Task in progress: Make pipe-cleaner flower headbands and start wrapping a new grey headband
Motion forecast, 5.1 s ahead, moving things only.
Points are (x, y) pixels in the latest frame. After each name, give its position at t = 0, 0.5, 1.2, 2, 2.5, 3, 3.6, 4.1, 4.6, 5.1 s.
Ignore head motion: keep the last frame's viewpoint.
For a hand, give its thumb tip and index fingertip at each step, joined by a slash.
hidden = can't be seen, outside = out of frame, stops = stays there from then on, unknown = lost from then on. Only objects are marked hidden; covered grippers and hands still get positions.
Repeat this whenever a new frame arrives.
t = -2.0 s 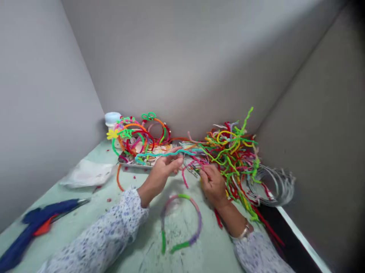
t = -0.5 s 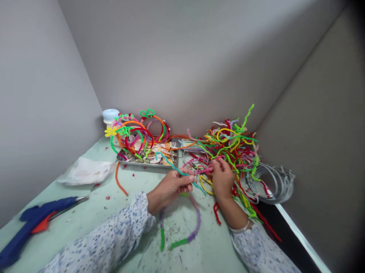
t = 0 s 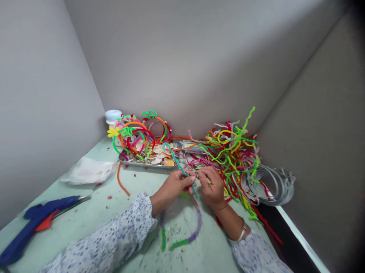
teal pipe cleaner: (180, 167) (211, 161) (223, 169) (222, 177) (222, 182) (222, 182) (221, 182) (219, 179) (188, 184) (196, 193)
left hand: (197, 177)/(197, 178) (205, 194)/(203, 192) (195, 181)/(196, 179) (191, 172)/(191, 171) (189, 167)/(190, 170) (191, 171)/(192, 172) (192, 173)/(193, 172) (189, 174)/(189, 175) (191, 168)/(195, 171) (198, 174)/(194, 177)
right hand: (201, 174)/(197, 173) (206, 166)/(203, 171) (204, 170)/(202, 172) (194, 180)/(193, 170) (199, 177)/(196, 174) (199, 178)/(196, 174) (198, 178)/(195, 176) (195, 182)/(193, 180) (176, 218)/(188, 226) (199, 173)/(196, 166)

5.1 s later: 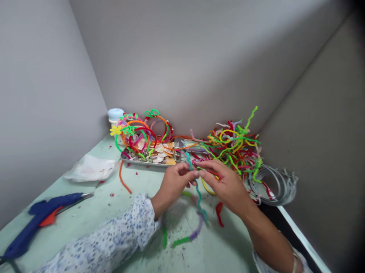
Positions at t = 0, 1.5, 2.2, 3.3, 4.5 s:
teal pipe cleaner: (198, 192) (226, 203) (234, 216) (221, 209) (219, 216)
left hand: (200, 173)/(196, 175) (201, 172)/(202, 167) (193, 176)/(197, 180) (203, 176)/(198, 177) (198, 172)/(197, 173)
right hand: (201, 172)/(198, 165) (205, 173)/(205, 179) (202, 182)/(201, 186) (202, 174)/(201, 178) (201, 176)/(199, 177)

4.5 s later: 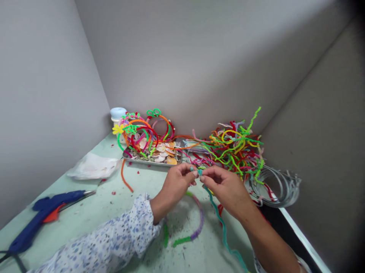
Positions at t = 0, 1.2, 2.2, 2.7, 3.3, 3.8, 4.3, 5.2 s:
teal pipe cleaner: (220, 217) (224, 228) (213, 218) (206, 217) (192, 219) (196, 222) (192, 221) (191, 211)
left hand: (199, 172)/(199, 173) (196, 174)/(196, 179) (202, 175)/(200, 180) (204, 180)/(201, 182) (206, 181)/(203, 182) (203, 181)/(201, 182) (202, 181)/(200, 183) (200, 173)/(198, 175)

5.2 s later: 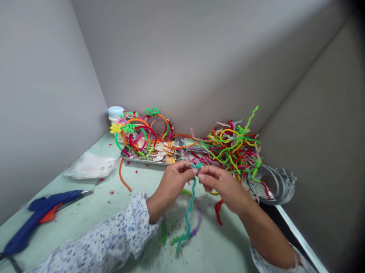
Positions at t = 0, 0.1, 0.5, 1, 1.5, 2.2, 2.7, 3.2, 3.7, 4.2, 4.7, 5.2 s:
teal pipe cleaner: (189, 209) (182, 205) (187, 192) (207, 198) (204, 197) (189, 189) (187, 198) (194, 171) (195, 173) (196, 173) (200, 179) (181, 188)
left hand: (198, 171)/(196, 174) (197, 171)/(196, 173) (200, 172)/(196, 176) (198, 171)/(198, 173) (198, 174)/(198, 177) (198, 171)/(198, 172) (197, 172)/(196, 174) (195, 173)/(194, 175) (195, 176)/(195, 175) (197, 175)/(195, 176) (199, 182)/(201, 181) (191, 165)/(186, 168)
right hand: (199, 176)/(199, 178) (196, 180)/(196, 183) (195, 179)/(194, 182) (203, 174)/(204, 179) (204, 170)/(204, 175) (201, 172)/(200, 167) (197, 171)/(197, 169) (197, 171)/(198, 180) (199, 171)/(202, 182) (200, 174)/(201, 179) (202, 177)/(205, 183) (197, 179)/(192, 176)

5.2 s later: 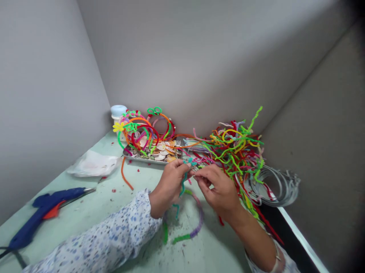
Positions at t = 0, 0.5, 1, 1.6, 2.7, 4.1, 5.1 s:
teal pipe cleaner: (183, 187) (187, 189) (187, 191) (201, 172) (190, 194) (217, 161) (217, 159)
left hand: (193, 165)/(188, 167) (199, 168)/(193, 171) (202, 171)/(196, 175) (202, 174)/(199, 175) (197, 172)/(191, 172) (198, 170)/(195, 165) (200, 170)/(199, 171)
right hand: (199, 178)/(193, 176) (205, 178)/(198, 170) (207, 175)/(201, 170) (205, 172)/(207, 181) (202, 183)/(191, 178) (202, 170)/(202, 175) (203, 168)/(204, 172)

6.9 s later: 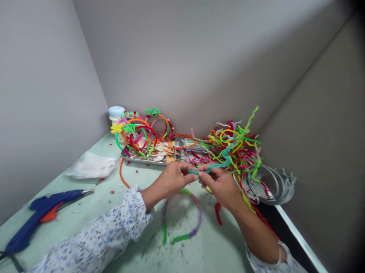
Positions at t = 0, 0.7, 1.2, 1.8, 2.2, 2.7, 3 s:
teal pipe cleaner: (216, 166) (207, 156) (198, 167) (200, 175) (185, 190) (186, 192) (189, 192)
left hand: (198, 177)/(196, 179) (195, 169)/(189, 174) (197, 171)/(195, 172) (199, 174)/(201, 176) (197, 168)/(195, 172) (198, 172)/(197, 175) (198, 174)/(199, 176)
right hand: (199, 172)/(198, 172) (201, 176)/(195, 170) (202, 172)/(200, 174) (204, 171)/(207, 178) (202, 171)/(201, 166) (203, 171)/(200, 171) (204, 173)/(203, 174)

